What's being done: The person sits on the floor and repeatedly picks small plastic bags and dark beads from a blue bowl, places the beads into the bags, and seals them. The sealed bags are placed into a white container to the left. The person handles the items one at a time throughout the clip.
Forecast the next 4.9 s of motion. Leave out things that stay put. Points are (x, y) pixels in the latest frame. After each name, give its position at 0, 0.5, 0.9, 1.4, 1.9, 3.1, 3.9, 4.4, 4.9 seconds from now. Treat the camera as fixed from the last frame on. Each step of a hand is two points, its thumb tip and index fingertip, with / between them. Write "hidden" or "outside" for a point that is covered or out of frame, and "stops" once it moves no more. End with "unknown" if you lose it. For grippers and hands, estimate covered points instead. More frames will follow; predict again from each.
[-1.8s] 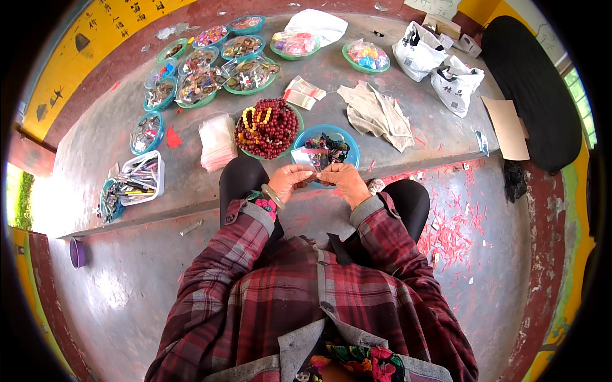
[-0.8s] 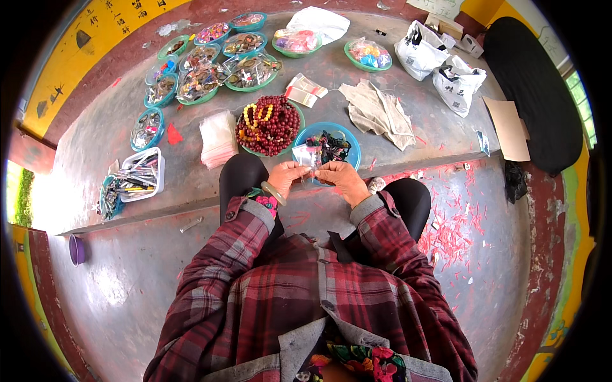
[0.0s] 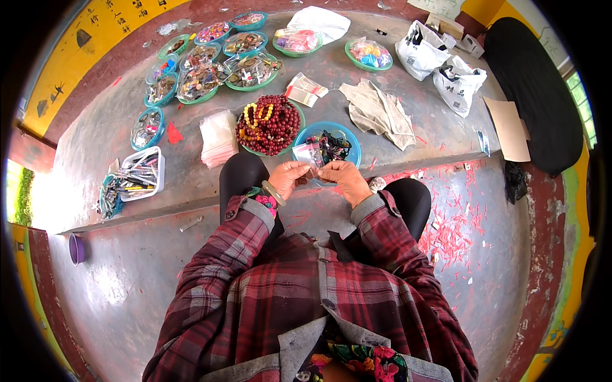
right hand: (322, 172)/(321, 174) (320, 172)/(323, 172) (322, 169)/(328, 169) (322, 166)/(327, 164) (324, 169)/(322, 170) (327, 166)/(325, 159) (331, 166)/(332, 170) (332, 164)/(330, 169) (329, 165)/(324, 166)

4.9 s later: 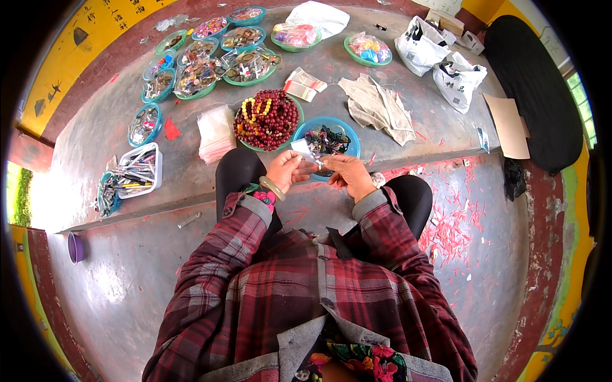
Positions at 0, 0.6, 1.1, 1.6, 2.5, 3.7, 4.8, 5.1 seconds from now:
small clear plastic bag: (313, 165) (312, 166) (314, 166) (315, 164) (316, 171) (300, 152) (302, 162) (304, 161)
left hand: (299, 156)/(303, 157) (302, 158)/(307, 158) (301, 159)/(309, 157) (301, 159)/(306, 157) (312, 172)/(316, 164) (288, 153)/(293, 150) (296, 162)/(298, 161) (297, 162)/(299, 163)
right hand: (328, 160)/(323, 161) (325, 164)/(320, 167) (328, 158)/(318, 163) (331, 154)/(315, 161) (323, 178)/(319, 172) (338, 154)/(336, 152) (338, 145)/(335, 150) (339, 133)/(333, 137)

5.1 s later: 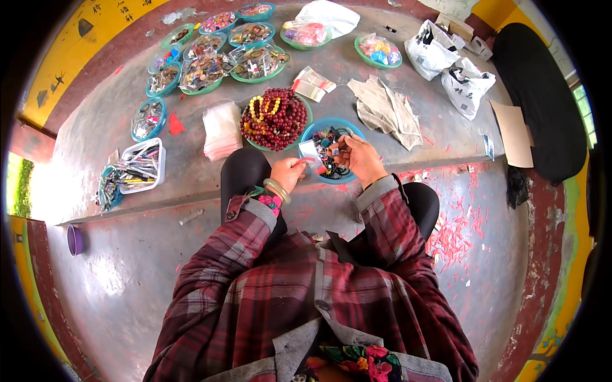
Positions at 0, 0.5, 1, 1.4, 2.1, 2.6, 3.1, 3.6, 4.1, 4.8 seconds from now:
small clear plastic bag: (311, 163) (314, 169) (316, 169) (319, 150) (330, 157) (312, 174) hidden hidden hidden (328, 187)
black hair tie with blue bead: (338, 150) (336, 160) (348, 153) (360, 138) (355, 140) (347, 149) (313, 170) hidden hidden hidden
left hand: (304, 164)/(305, 165) (306, 168)/(308, 168) (308, 168)/(309, 169) (304, 151)/(310, 142) (298, 147)/(309, 141) (305, 177)/(306, 175) (318, 188)/(316, 191) (315, 170)/(323, 162) (323, 187)/(322, 190) (320, 189)/(321, 191)
right hand: (348, 137)/(342, 141) (341, 164)/(340, 157) (357, 157)/(357, 149) (364, 149)/(367, 143) (361, 151)/(362, 145) (350, 154)/(347, 147) (312, 155)/(313, 148) (263, 155)/(270, 152) (285, 146)/(286, 143) (350, 133)/(350, 133)

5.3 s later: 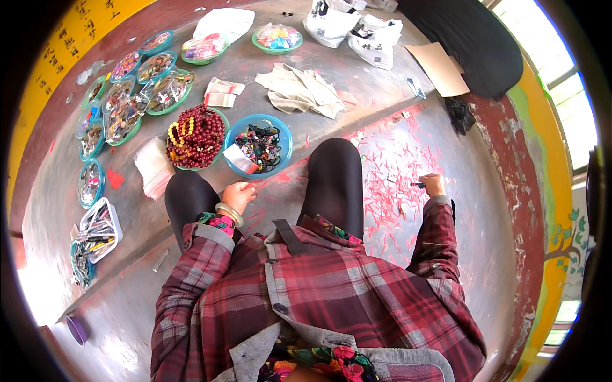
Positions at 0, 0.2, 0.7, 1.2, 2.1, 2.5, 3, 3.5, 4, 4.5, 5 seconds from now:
small clear plastic bag: (262, 186) (262, 186) (257, 182) (258, 179) (256, 185) (256, 186) (258, 184) (258, 182) (255, 178) (246, 173) (249, 176)
black hair tie with blue bead: (419, 185) (419, 178) (291, 139) (256, 166) (257, 180) (259, 181) (258, 178) (256, 175) (249, 170) (240, 165) (249, 177)
left hand: (252, 188)/(254, 187) (252, 187)/(254, 185) (248, 186)/(250, 185) (251, 183)/(253, 183) (256, 179)/(262, 179) (254, 180)/(261, 179) (257, 184)/(263, 181) (253, 178)/(262, 177) (248, 176)/(256, 170) (236, 170)/(244, 161) (240, 170)/(251, 166)
right hand: (419, 176)/(420, 177) (421, 170)/(418, 172) (306, 133)/(296, 127) (261, 161)/(256, 159) (264, 180)/(261, 179) (264, 178)/(259, 175) (265, 176)/(259, 168) (263, 171)/(255, 165) (262, 167)/(255, 159) (262, 161)/(256, 150) (264, 176)/(251, 172)

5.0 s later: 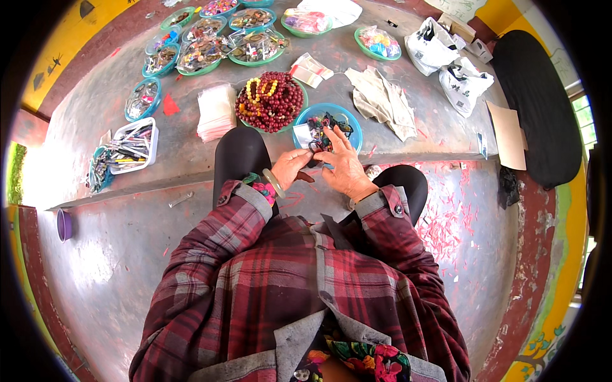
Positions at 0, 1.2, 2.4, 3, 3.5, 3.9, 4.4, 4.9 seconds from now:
small clear plastic bag: (314, 160) (314, 170) (323, 155) (332, 144) (330, 148) (329, 147) (319, 157) (317, 160)
black hair tie with blue bead: (314, 161) (313, 176) (324, 162) (330, 153) (326, 157) (327, 157) (318, 167) (317, 169)
right hand: (329, 167)/(318, 158) (321, 173)/(317, 165) (333, 150)/(329, 152) (344, 142)/(339, 144) (345, 144)/(340, 145) (344, 143)/(338, 144) (329, 150)/(323, 153) (324, 154)/(320, 156)

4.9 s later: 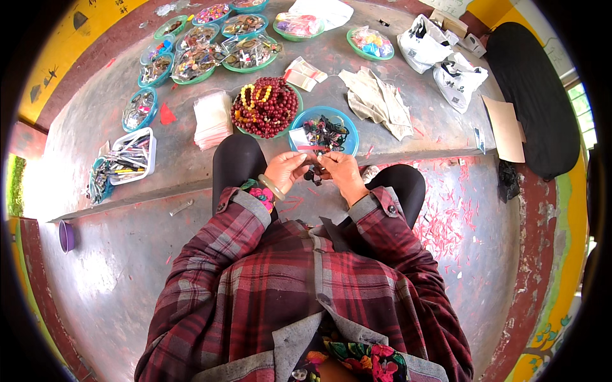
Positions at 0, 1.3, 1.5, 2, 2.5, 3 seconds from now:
left hand: (301, 156)/(308, 156) (311, 167)/(319, 163) stops

